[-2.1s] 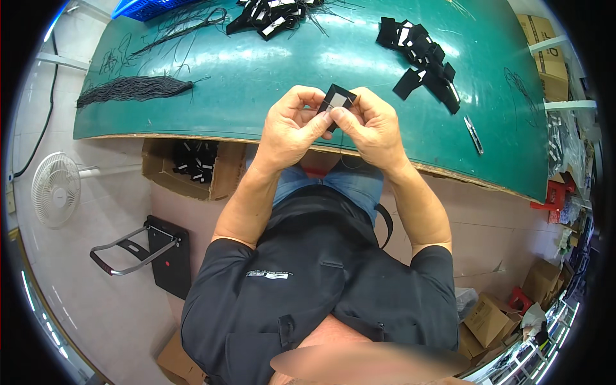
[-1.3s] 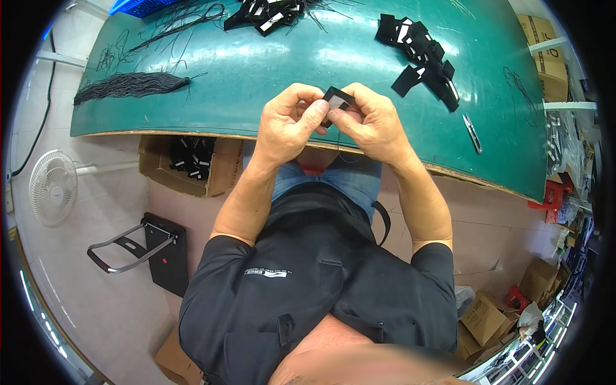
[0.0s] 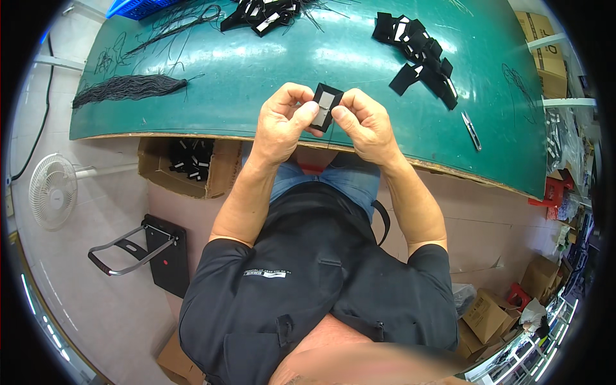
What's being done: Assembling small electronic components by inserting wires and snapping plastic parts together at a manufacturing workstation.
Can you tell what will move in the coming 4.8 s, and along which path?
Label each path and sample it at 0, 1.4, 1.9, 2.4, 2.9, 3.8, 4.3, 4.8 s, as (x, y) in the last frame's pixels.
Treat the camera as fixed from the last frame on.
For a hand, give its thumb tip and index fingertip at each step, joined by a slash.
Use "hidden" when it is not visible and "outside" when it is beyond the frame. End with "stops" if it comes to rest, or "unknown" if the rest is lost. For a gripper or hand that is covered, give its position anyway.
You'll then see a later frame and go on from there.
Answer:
black fabric patch with grey label: (324, 107) (290, 116) (299, 121) (311, 128) (297, 120) (298, 99) (261, 84) (242, 81)
long silver sewing needle: hidden (296, 112) (303, 114) (315, 115) (288, 140) (296, 111) (474, 125) (542, 193)
black sewing thread strand: (330, 142) (281, 86) (286, 88) (294, 99) (310, 133) (315, 126) (318, 122) (364, 132)
left hand: (314, 105)/(316, 99) (282, 127)/(285, 123) (288, 129)/(292, 124) (298, 132)/(304, 126) (290, 118)/(286, 111) (294, 105)/(293, 100) (255, 85)/(252, 82) (238, 81)/(234, 79)
right hand: (335, 111)/(336, 113) (316, 110)/(313, 105) (323, 113)/(318, 107) (330, 113)/(326, 107) (303, 113)/(300, 107) (305, 111)/(303, 108) (443, 141)/(440, 125) (530, 195)/(530, 188)

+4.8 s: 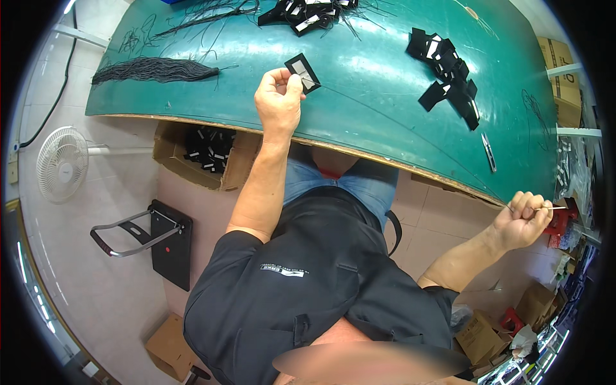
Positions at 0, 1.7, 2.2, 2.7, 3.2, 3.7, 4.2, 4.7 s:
black fabric patch with grey label: (302, 75) (341, 79) (341, 80) (341, 81) (352, 84) (358, 93) (350, 113) (342, 141)
long silver sewing needle: (552, 208) hidden hidden hidden (357, 98) (349, 83) (338, 91) (353, 104)
black sewing thread strand: (409, 141) (395, 88) (396, 89) (396, 89) (395, 86) (395, 79) (365, 138) (362, 127)
left hand: (298, 74)/(294, 72) (336, 82)/(330, 78) (336, 82)/(330, 78) (335, 83)/(330, 79) (344, 88)/(343, 84) (348, 96)/(348, 90) (338, 113)/(339, 108) (336, 136)/(338, 132)
right hand: (543, 210)/(543, 203) (357, 102)/(358, 99) (358, 103)/(359, 101) (357, 103)/(359, 102) (365, 109)/(366, 110) (359, 103)/(360, 107) (346, 97)/(347, 102) (349, 103)/(353, 111)

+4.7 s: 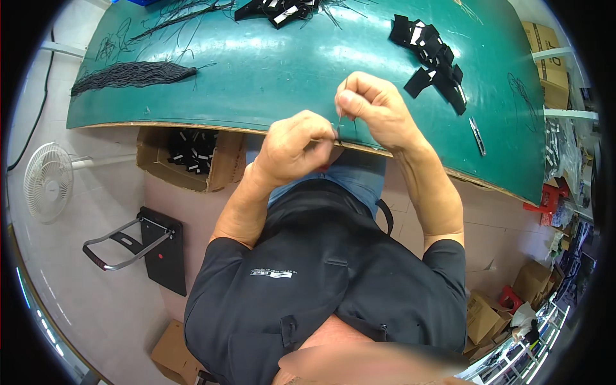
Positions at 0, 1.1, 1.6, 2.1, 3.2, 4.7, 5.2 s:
black fabric patch with grey label: (333, 141) (285, 128) (330, 116) (349, 104) (353, 115) (342, 95) (344, 83)
long silver sewing needle: (343, 99) hidden hidden (376, 95) (367, 105) (341, 107) (355, 92)
black sewing thread strand: (354, 124) (385, 107) (400, 117) (369, 99) (362, 90) hidden hidden
left hand: (326, 135)/(328, 131) (272, 125)/(273, 117) (319, 118)/(317, 105) (336, 99)/(339, 97) (341, 110)/(341, 109) (335, 95)/(332, 88) (340, 87)/(337, 82)
right hand: (339, 98)/(343, 107) (494, 78)/(489, 79) (475, 84)/(472, 78) (391, 102)/(389, 94) (382, 102)/(382, 97) (364, 98)/(364, 89) (360, 96)/(368, 93)

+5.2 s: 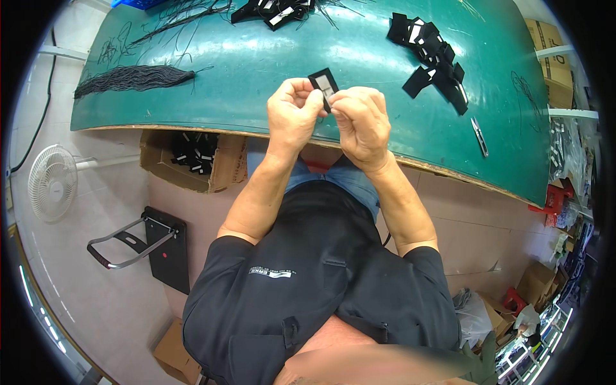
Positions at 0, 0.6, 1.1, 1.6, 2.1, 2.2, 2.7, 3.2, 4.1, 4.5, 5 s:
black fabric patch with grey label: (325, 88) (302, 78) (351, 70) (356, 87) (334, 83) (328, 81) (322, 86) (339, 104) (343, 84) (337, 94) (309, 88)
long silver sewing needle: (331, 98) (532, 167) (547, 162) (381, 105) (359, 105) (354, 106) (330, 107) (345, 72) (361, 75) (353, 81) (361, 97)
black sewing thread strand: hidden (395, 121) (479, 139) (432, 141) (411, 129) (408, 127) (393, 121) (398, 105) (404, 79) (401, 79) (374, 80)
left hand: (321, 92)/(318, 87) (295, 78)/(291, 73) (349, 71)/(341, 62) (350, 90)/(344, 78) (336, 92)/(330, 78) (330, 90)/(323, 78) (317, 93)/(312, 88) (338, 109)/(334, 103) (344, 80)/(335, 73) (338, 91)/(332, 82) (307, 87)/(301, 79)
right hand: (337, 102)/(345, 99) (521, 176)/(517, 164) (543, 168)/(541, 165) (382, 110)/(384, 99) (349, 101)/(352, 103) (350, 98)/(350, 99) (331, 114)/(335, 113) (347, 85)/(350, 82) (366, 87)/(368, 86) (362, 90)/(363, 89) (373, 109)/(370, 104)

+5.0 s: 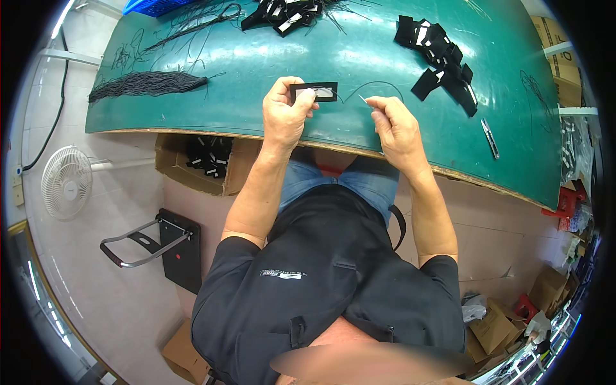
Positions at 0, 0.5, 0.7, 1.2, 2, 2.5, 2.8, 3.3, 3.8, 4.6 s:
black fabric patch with grey label: (314, 92) (318, 95) (322, 95) (327, 96) (324, 99) (326, 101) (330, 105) (323, 111) (307, 106) (330, 94)
long silver sewing needle: (364, 100) (332, 97) (333, 98) (332, 100) (331, 102) (331, 104) (327, 102) hidden hidden (416, 118)
black sewing thread strand: (375, 83) (388, 89) (393, 89) (391, 79) (383, 83) (385, 84) (388, 86) (388, 90) (352, 124) (411, 127)
left hand: (312, 91)/(306, 84) (316, 94)/(309, 88) (320, 94)/(314, 88) (324, 93)/(319, 89) (320, 96)/(315, 92) (322, 98)/(319, 94) (331, 104)/(326, 97) (335, 112)/(329, 106) (307, 106)/(303, 103) (333, 95)/(325, 89)
right hand: (376, 111)/(372, 107) (349, 99)/(350, 95) (352, 98)/(355, 96) (351, 101)/(356, 97) (355, 110)/(356, 104) (352, 110)/(355, 105) (350, 108)/(354, 102) (337, 107)/(339, 102) (417, 105)/(408, 106) (346, 107)/(348, 99)

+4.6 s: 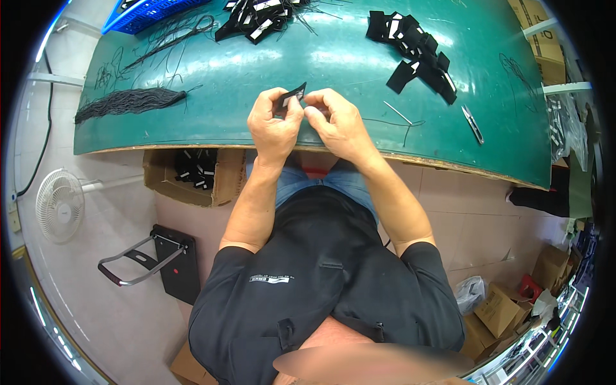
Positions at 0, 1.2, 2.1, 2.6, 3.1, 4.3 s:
black fabric patch with grey label: (294, 96) (327, 86) (334, 88) (290, 94) (293, 102) (289, 103)
long silver sewing needle: (398, 113) (398, 113) (398, 113) (398, 113) (398, 113) (451, 84)
black sewing thread strand: (380, 121) (404, 111) (419, 107) (366, 108) (366, 114) (349, 106)
left hand: (296, 97)/(288, 92) (327, 92)/(323, 84) (341, 94)/(337, 81) (290, 97)/(284, 89) (293, 106)/(286, 97) (287, 107)/(276, 90)
right hand: (310, 107)/(312, 100) (340, 91)/(342, 88) (353, 100)/(352, 97) (307, 111)/(305, 108) (307, 112)/(307, 107) (414, 97)/(415, 95)

